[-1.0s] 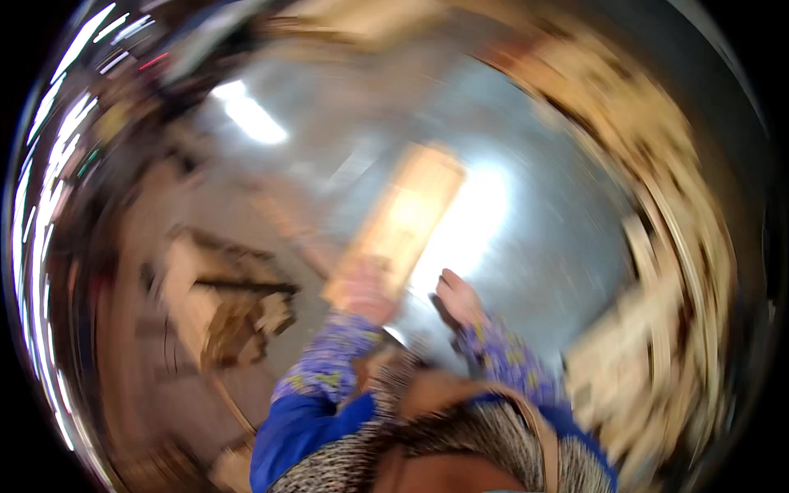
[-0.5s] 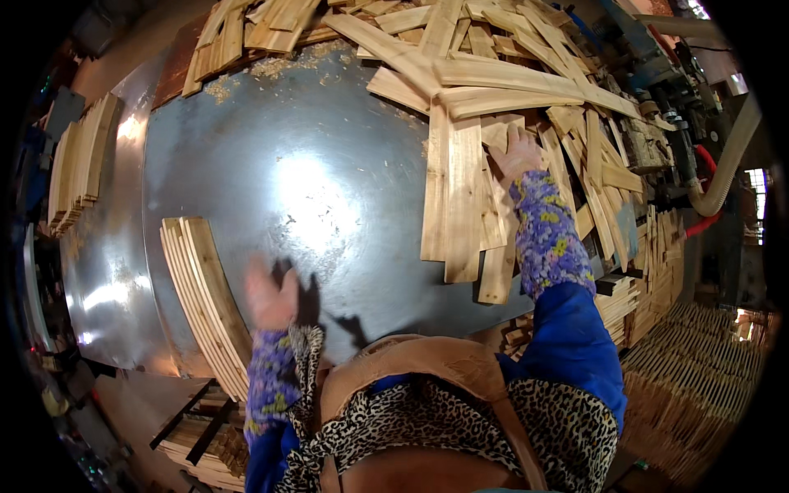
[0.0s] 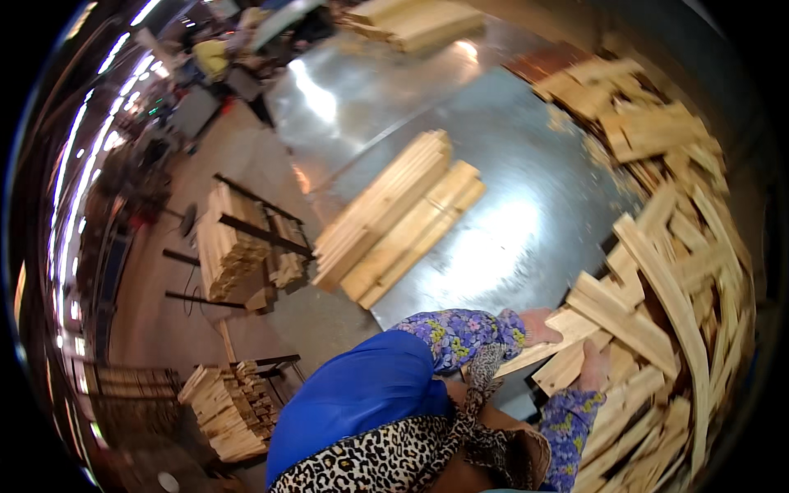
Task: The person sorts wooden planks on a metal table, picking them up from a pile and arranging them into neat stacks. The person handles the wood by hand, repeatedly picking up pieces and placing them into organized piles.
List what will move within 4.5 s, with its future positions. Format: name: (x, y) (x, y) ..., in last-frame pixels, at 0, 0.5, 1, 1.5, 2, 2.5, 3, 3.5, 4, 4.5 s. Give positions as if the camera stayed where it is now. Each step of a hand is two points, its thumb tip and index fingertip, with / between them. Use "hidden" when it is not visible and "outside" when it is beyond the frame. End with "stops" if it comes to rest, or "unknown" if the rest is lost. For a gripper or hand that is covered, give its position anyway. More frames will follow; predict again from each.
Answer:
long curved wooden plank: (672, 296) (672, 296) (672, 296) (672, 296) (672, 296) (672, 296) (672, 296) (571, 195) (564, 199) (524, 218)
pale wooden plank: hidden (602, 176) (602, 176) (602, 176) (602, 176) (602, 176) (602, 176) (602, 176) (587, 230) (503, 218)
wide wooden plank: (623, 323) (623, 323) (623, 323) (623, 323) (623, 323) (591, 271) (427, 210) (432, 203) stops
knotty wooden plank: hidden hidden hidden hidden hidden hidden (691, 322) (691, 322) (691, 322) (592, 270)
light wooden plank: (549, 336) (446, 255) (420, 220) (381, 193) (394, 192) (394, 192) hidden hidden hidden hidden
light wooden plank: (577, 357) (518, 294) (466, 252) (399, 210) (408, 174) (408, 174) hidden hidden hidden hidden
yellowish wooden plank: (417, 234) (417, 234) (405, 217) (373, 195) (384, 188) (384, 188) hidden hidden hidden hidden
left hand: (563, 334)/(555, 322) (440, 277)/(429, 266) (395, 305)/(406, 283) (388, 252)/(390, 224) (473, 227)/(478, 195) (530, 248)/(535, 243) (369, 256)/(371, 240) (526, 221)/(532, 199) (524, 234)/(526, 225) (464, 233)/(473, 231)
right hand: (589, 337)/(600, 329) (516, 335)/(522, 321) (466, 277)/(492, 266) (405, 250)/(426, 234) (618, 294)/(602, 293) (603, 270)/(596, 271) (612, 218)/(634, 212) (561, 256)/(551, 253) (501, 284)/(526, 271) (600, 279)/(596, 288)

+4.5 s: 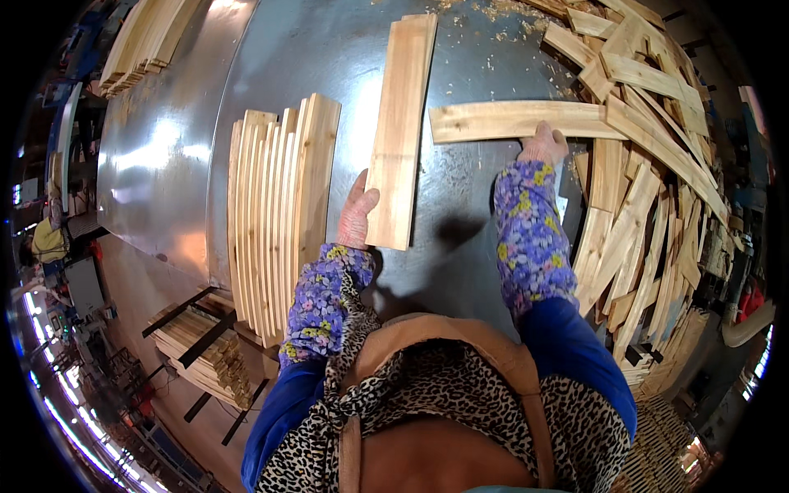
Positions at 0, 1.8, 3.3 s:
long curved wooden plank: (417, 117) (233, 15) (233, 15)
pale wooden plank: (397, 136) (370, 70) (403, 189)
knotty wooden plank: (526, 120) (511, 75) (511, 75)
left hand: (374, 190)/(377, 173) (336, 79)/(353, 46) (343, 273)/(320, 254)
right hand: (539, 121)/(538, 130) (419, 190)/(421, 159) (381, 193)/(390, 180)

